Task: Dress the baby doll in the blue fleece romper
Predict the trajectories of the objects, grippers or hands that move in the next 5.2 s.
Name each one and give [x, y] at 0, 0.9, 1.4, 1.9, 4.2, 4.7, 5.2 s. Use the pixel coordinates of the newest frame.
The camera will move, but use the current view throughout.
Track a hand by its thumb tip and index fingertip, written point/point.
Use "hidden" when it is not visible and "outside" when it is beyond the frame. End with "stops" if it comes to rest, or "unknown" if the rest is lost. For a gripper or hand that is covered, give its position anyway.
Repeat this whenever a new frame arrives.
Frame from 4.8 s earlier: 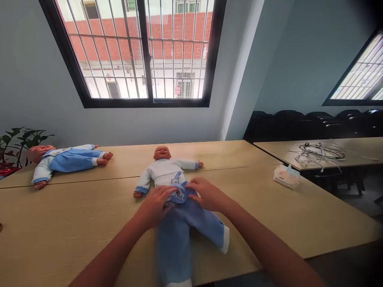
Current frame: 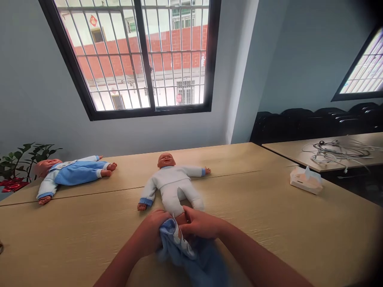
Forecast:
blue fleece romper: [190, 254] [183, 238] [182, 230] [181, 225] [188, 203] [194, 222] [190, 216]
left hand: [172, 229]/[173, 233] [163, 217]/[163, 222] [168, 217]/[175, 206] [173, 220]/[171, 210] [155, 250]/[149, 242] [172, 223]/[170, 208] [178, 177]/[186, 183]

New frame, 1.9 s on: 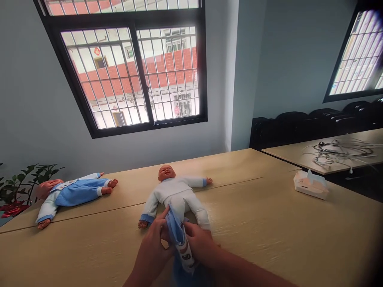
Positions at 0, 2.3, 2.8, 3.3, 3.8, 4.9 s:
baby doll with white cloth body: [174, 193] [177, 200] stops
blue fleece romper: [182, 243] [190, 218] [196, 239] [191, 232] [186, 227] [194, 228]
left hand: [174, 239]/[172, 227] [156, 275]/[150, 266] [173, 241]/[170, 224] [177, 190]/[186, 196] [184, 195]/[187, 195] [200, 223]/[202, 214]
right hand: [173, 230]/[172, 237] [205, 193]/[200, 193] [199, 215]/[191, 216] [197, 215]/[199, 217] [195, 218]/[187, 206] [201, 206]/[195, 206]

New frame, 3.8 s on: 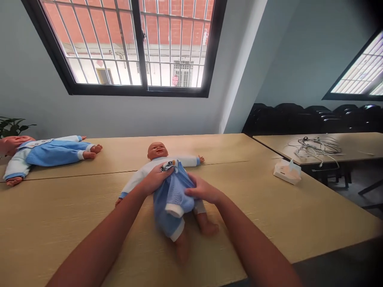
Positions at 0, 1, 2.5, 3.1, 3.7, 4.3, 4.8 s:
blue fleece romper: [174, 196] [181, 198] hidden [201, 209] [193, 192] [192, 191] [191, 187]
left hand: [176, 168]/[178, 168] [188, 194]/[191, 187] unknown
right hand: [184, 190]/[177, 179] [192, 180]/[185, 179] [195, 186]/[190, 164] [188, 184]/[188, 166] [187, 178]/[188, 165] [191, 170]/[190, 166] [195, 166]/[185, 169]

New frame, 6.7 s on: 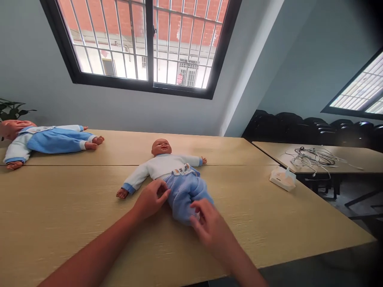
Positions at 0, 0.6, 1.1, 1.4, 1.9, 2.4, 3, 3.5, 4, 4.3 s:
baby doll with white cloth body: [171, 171] [170, 171] [169, 175] [173, 181] [173, 182] [167, 181] [163, 188] [165, 187] stops
blue fleece romper: [186, 190] [185, 191] [185, 193] [185, 194] [178, 203] [166, 205] [156, 209] [160, 207] [166, 211] [166, 212]
right hand: [194, 210]/[191, 202] [202, 218]/[202, 210] [214, 218]/[223, 222] [202, 259]/[212, 253] [153, 281]/[157, 279] [188, 209]/[186, 204] [183, 191]/[182, 190] [178, 210]/[195, 189] [188, 210]/[191, 190] [162, 187]/[163, 184]

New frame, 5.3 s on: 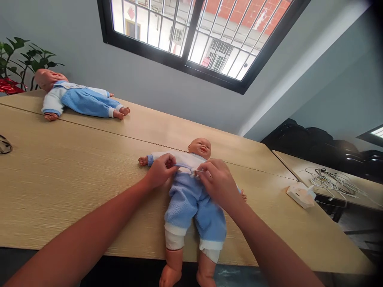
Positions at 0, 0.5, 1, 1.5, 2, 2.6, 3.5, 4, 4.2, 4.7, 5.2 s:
baby doll with white cloth body: [195, 179] [197, 179] [198, 180] [197, 181] [195, 185] [194, 184] [198, 187] [197, 188] [194, 189] [204, 193] [204, 193]
blue fleece romper: [194, 201] [194, 199] [195, 199] [190, 198] [191, 203] [190, 202] [194, 211] [196, 211] [198, 214] [205, 213] [209, 214]
left hand: [178, 166]/[174, 165] [171, 166]/[172, 166] [172, 166]/[173, 165] [168, 161]/[169, 160] [171, 159]/[170, 161] [179, 169]/[169, 182] [161, 170]/[146, 181] [163, 167]/[150, 175] [164, 169]/[151, 176] [207, 173]/[205, 163] [221, 181]/[223, 183]
right hand: [198, 173]/[197, 174] [178, 152]/[174, 152] [175, 149]/[167, 141] [197, 162]/[178, 161] [174, 157]/[177, 163] [171, 158]/[177, 162] [194, 159]/[199, 165] [218, 196]/[216, 196] [219, 197]/[221, 201] [228, 192]/[217, 188] [242, 199]/[237, 194]

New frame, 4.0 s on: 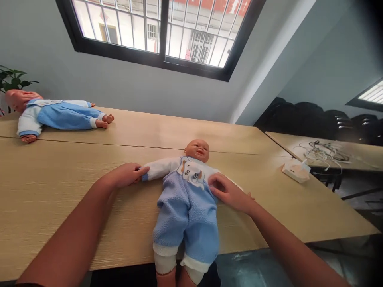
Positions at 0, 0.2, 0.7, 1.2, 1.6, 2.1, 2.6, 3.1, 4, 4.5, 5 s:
baby doll with white cloth body: [190, 183] [188, 185] [196, 188] [196, 188] [193, 189] [198, 186] [203, 189] [208, 189] [201, 189] [199, 189] [216, 196]
blue fleece romper: [188, 207] [198, 209] [211, 205] [215, 205] [221, 205] [220, 203] [230, 206] [223, 213] [207, 211] [198, 215] [209, 217]
left hand: [151, 169]/[140, 180] [153, 171]/[141, 180] [195, 167]/[193, 158] [211, 172]/[214, 174] [216, 172]/[216, 174] [211, 165]/[211, 167] [213, 185]/[219, 177] [225, 192]/[224, 195] [215, 167]/[214, 168] [221, 171]/[217, 172] [226, 180]/[223, 180]
right hand: [209, 188]/[209, 188] [211, 189]/[214, 192] [219, 182]/[209, 180] [234, 187]/[229, 182] [245, 194]/[249, 180] [221, 184]/[215, 179] [232, 170]/[224, 176] [230, 173]/[224, 181] [214, 163]/[205, 163] [209, 177]/[211, 174] [224, 191]/[219, 191]

